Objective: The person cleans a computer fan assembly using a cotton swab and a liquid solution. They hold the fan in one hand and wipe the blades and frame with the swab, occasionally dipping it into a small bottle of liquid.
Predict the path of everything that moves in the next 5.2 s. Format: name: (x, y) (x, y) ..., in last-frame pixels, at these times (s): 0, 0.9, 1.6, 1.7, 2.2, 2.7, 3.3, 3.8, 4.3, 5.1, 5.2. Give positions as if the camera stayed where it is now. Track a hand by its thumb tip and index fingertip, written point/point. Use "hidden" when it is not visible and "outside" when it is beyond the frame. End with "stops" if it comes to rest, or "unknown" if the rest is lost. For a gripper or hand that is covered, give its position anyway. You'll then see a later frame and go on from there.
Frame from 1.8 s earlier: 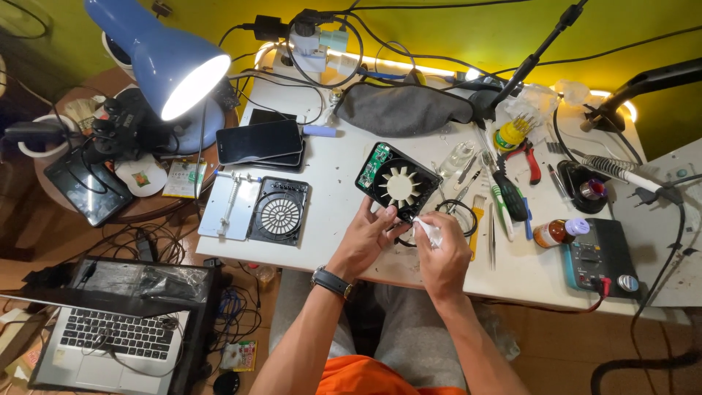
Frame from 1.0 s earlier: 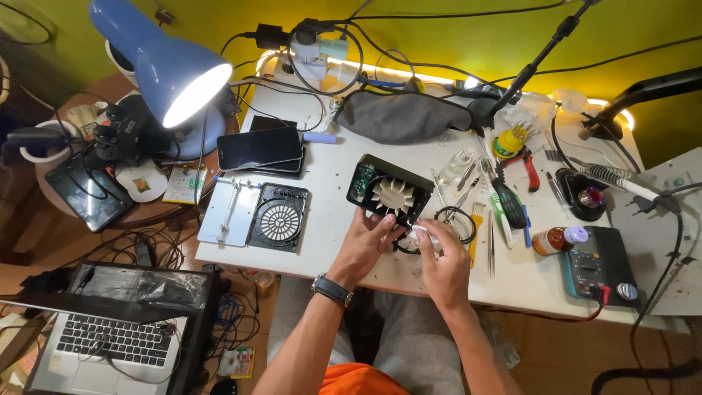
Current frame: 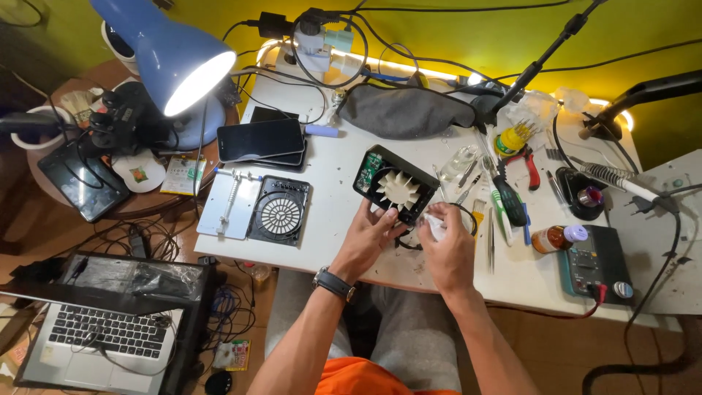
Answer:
black fan assembly with white blades: (396, 185) (391, 180) (395, 184) (396, 185) (388, 181) (394, 179) (395, 179) (401, 181) (405, 185) stops
small clear spray bottle: (458, 163) (458, 163) (458, 163) (458, 163) (458, 163) (458, 163) (490, 178) (458, 258) (446, 230) (457, 220) (457, 220)
left hand: (392, 214)/(383, 191) (387, 204)/(395, 192) (393, 213)/(384, 192) (392, 215)/(384, 194) (384, 207)/(381, 194) (381, 200)/(396, 199) (383, 201)/(396, 198) (387, 203)/(393, 193) (389, 208)/(394, 199) (400, 208)/(401, 188) (399, 209)/(401, 188)
right hand: (425, 218)/(435, 205) (416, 224)/(422, 217) (422, 223)/(440, 215) (426, 221)/(444, 215) (428, 227)/(447, 224) (454, 214)/(464, 209) (482, 171)/(536, 150) (485, 243)/(459, 241) (442, 227)/(454, 201) (445, 215)/(457, 192) (443, 216)/(458, 194)

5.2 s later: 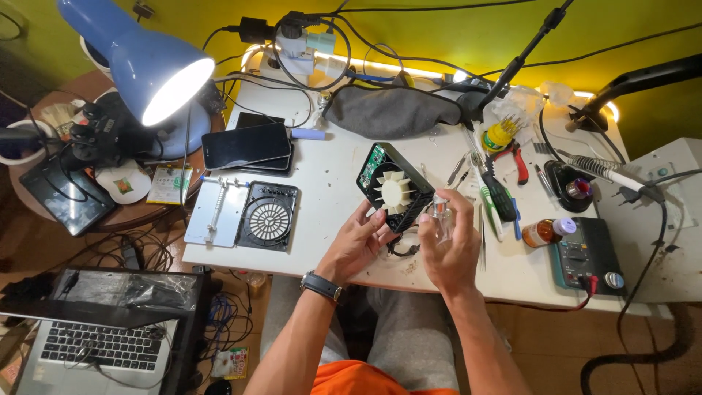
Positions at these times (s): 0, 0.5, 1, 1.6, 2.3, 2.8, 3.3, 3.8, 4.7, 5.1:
small clear spray bottle: (441, 218) (444, 225) (460, 215) (447, 220) (441, 224) (422, 250) (416, 251) (416, 252) (434, 244) (435, 240)
left hand: (384, 210)/(387, 189) (381, 214)/(377, 194) (388, 215)/(376, 182) (398, 232)/(382, 195) (390, 218)/(374, 192) (381, 217)/(368, 189) (377, 219)/(367, 192) stops
right hand: (427, 215)/(441, 192) (425, 218)/(453, 197) (442, 197)/(461, 186) (422, 214)/(447, 201) (415, 216)/(434, 206) (426, 233)/(428, 213) (414, 247)/(413, 229) (408, 249)/(411, 233) (427, 236)/(432, 219) (426, 232)/(433, 214)

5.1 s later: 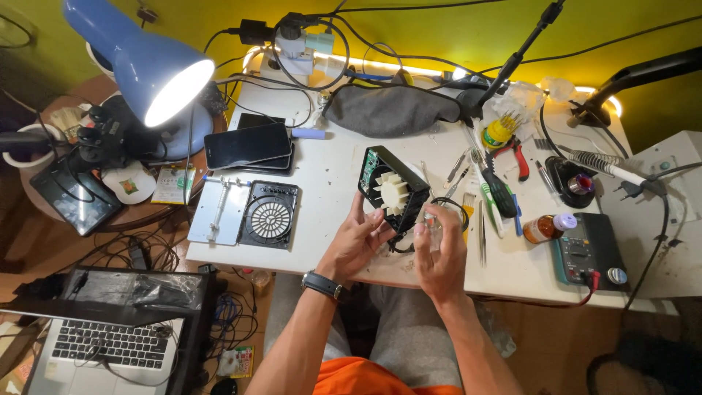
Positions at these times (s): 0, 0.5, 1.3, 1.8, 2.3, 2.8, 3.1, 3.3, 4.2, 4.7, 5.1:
small clear spray bottle: (431, 234) (435, 227) (437, 222) (435, 221) (451, 227) (427, 242) (470, 227) (496, 211) (506, 231) (504, 229) (501, 225)
metal tweezers: (482, 233) (482, 233) (482, 233) (482, 233) (482, 233) (482, 233) hidden hidden hidden hidden (509, 242)
left hand: (375, 218)/(365, 192) (377, 216)/(366, 190) (377, 216)/(368, 188) (379, 215)/(370, 189) (377, 214)/(369, 187) (374, 213)/(372, 191) (378, 211)/(373, 188) (376, 211)/(369, 190) (370, 201)/(364, 185) (380, 202)/(371, 193) (380, 202)/(371, 191)
right hand: (422, 226)/(428, 208) (427, 226)/(434, 207) (423, 221)/(428, 200) (422, 220)/(428, 201) (438, 220)/(448, 200) (416, 238)/(422, 222) (460, 224)/(479, 208) (480, 200)/(522, 188) (492, 222)/(529, 211) (517, 243)/(531, 219) (521, 254)/(522, 239)

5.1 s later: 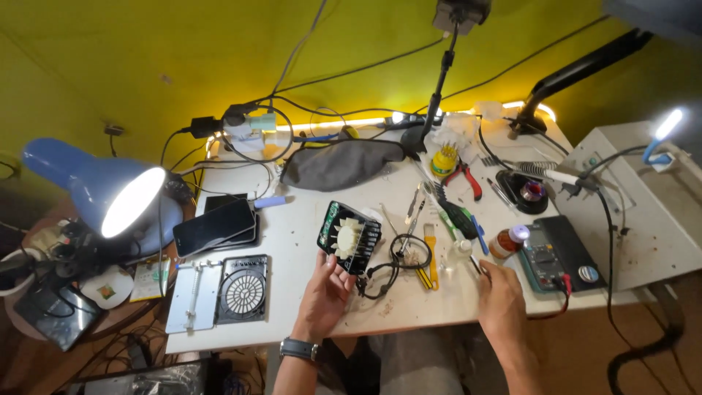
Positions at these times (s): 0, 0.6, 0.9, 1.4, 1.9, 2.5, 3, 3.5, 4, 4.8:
black fan assembly with white blades: (349, 237) (348, 234) (344, 237) (347, 237) (348, 237) (347, 236) (345, 236) (340, 235) (330, 231) (330, 234)
crumpled white tissue: (368, 225) (368, 225) (368, 225) (368, 225) (368, 225) (368, 225) (368, 225) (368, 225) (368, 225) (360, 276)
metal tweezers: (476, 266) (412, 279) (383, 288) (406, 275) (405, 273) (425, 270) (509, 288) (506, 257) (468, 279) (462, 281)
left hand: (335, 258)/(327, 249) (332, 253)/(320, 244) (333, 257)/(321, 242) (339, 261)/(322, 255) (343, 264)/(315, 252) (342, 263)/(314, 255) (341, 262)/(315, 250) (333, 264)/(320, 246) (324, 256)/(319, 237) (329, 261)/(312, 236)
right hand: (485, 277)/(484, 262) (390, 299)/(414, 272) (373, 295)/(378, 287) (393, 280)/(402, 269) (391, 275)/(398, 264) (410, 272)/(416, 265) (481, 281)/(506, 287) (491, 270)/(494, 267) (460, 263)/(464, 253) (371, 268)/(378, 265)

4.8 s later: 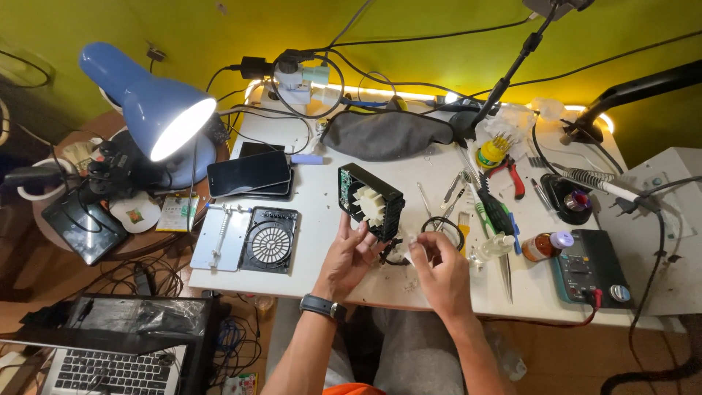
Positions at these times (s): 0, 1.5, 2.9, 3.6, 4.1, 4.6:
crumpled white tissue: (410, 248) (420, 267) (400, 249) (405, 251) stops
right hand: (412, 243)/(418, 242) (411, 248)/(418, 236) (402, 238)/(403, 232) (405, 239)/(424, 225) (421, 237)/(418, 231) (407, 236)/(417, 226)

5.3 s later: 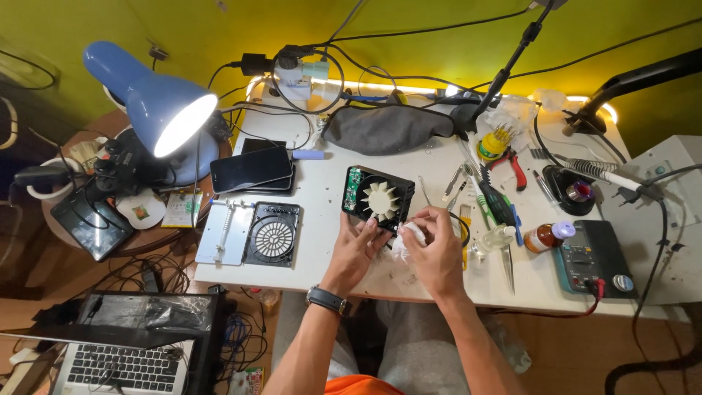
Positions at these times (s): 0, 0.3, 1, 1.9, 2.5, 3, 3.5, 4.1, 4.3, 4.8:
crumpled white tissue: (407, 240) (417, 239) (427, 248) (421, 233) (414, 238) (410, 240) (414, 238) (419, 240) (421, 235) (419, 241)
left hand: (375, 220)/(352, 197) (376, 225)/(355, 198) (372, 221)/(353, 203) (378, 225)/(366, 207) (378, 225)/(363, 205) (376, 227)/(362, 207) (373, 226)/(355, 203) (374, 225)/(355, 205) (376, 224)/(357, 202) (378, 223)/(351, 198)
right hand: (405, 230)/(419, 216) (416, 228)/(432, 214) (444, 235)/(443, 217) (414, 226)/(416, 221) (412, 225)/(413, 217) (409, 227)/(415, 223) (411, 229)/(410, 223) (405, 230)/(410, 225) (415, 222)/(429, 212) (413, 227)/(427, 216)

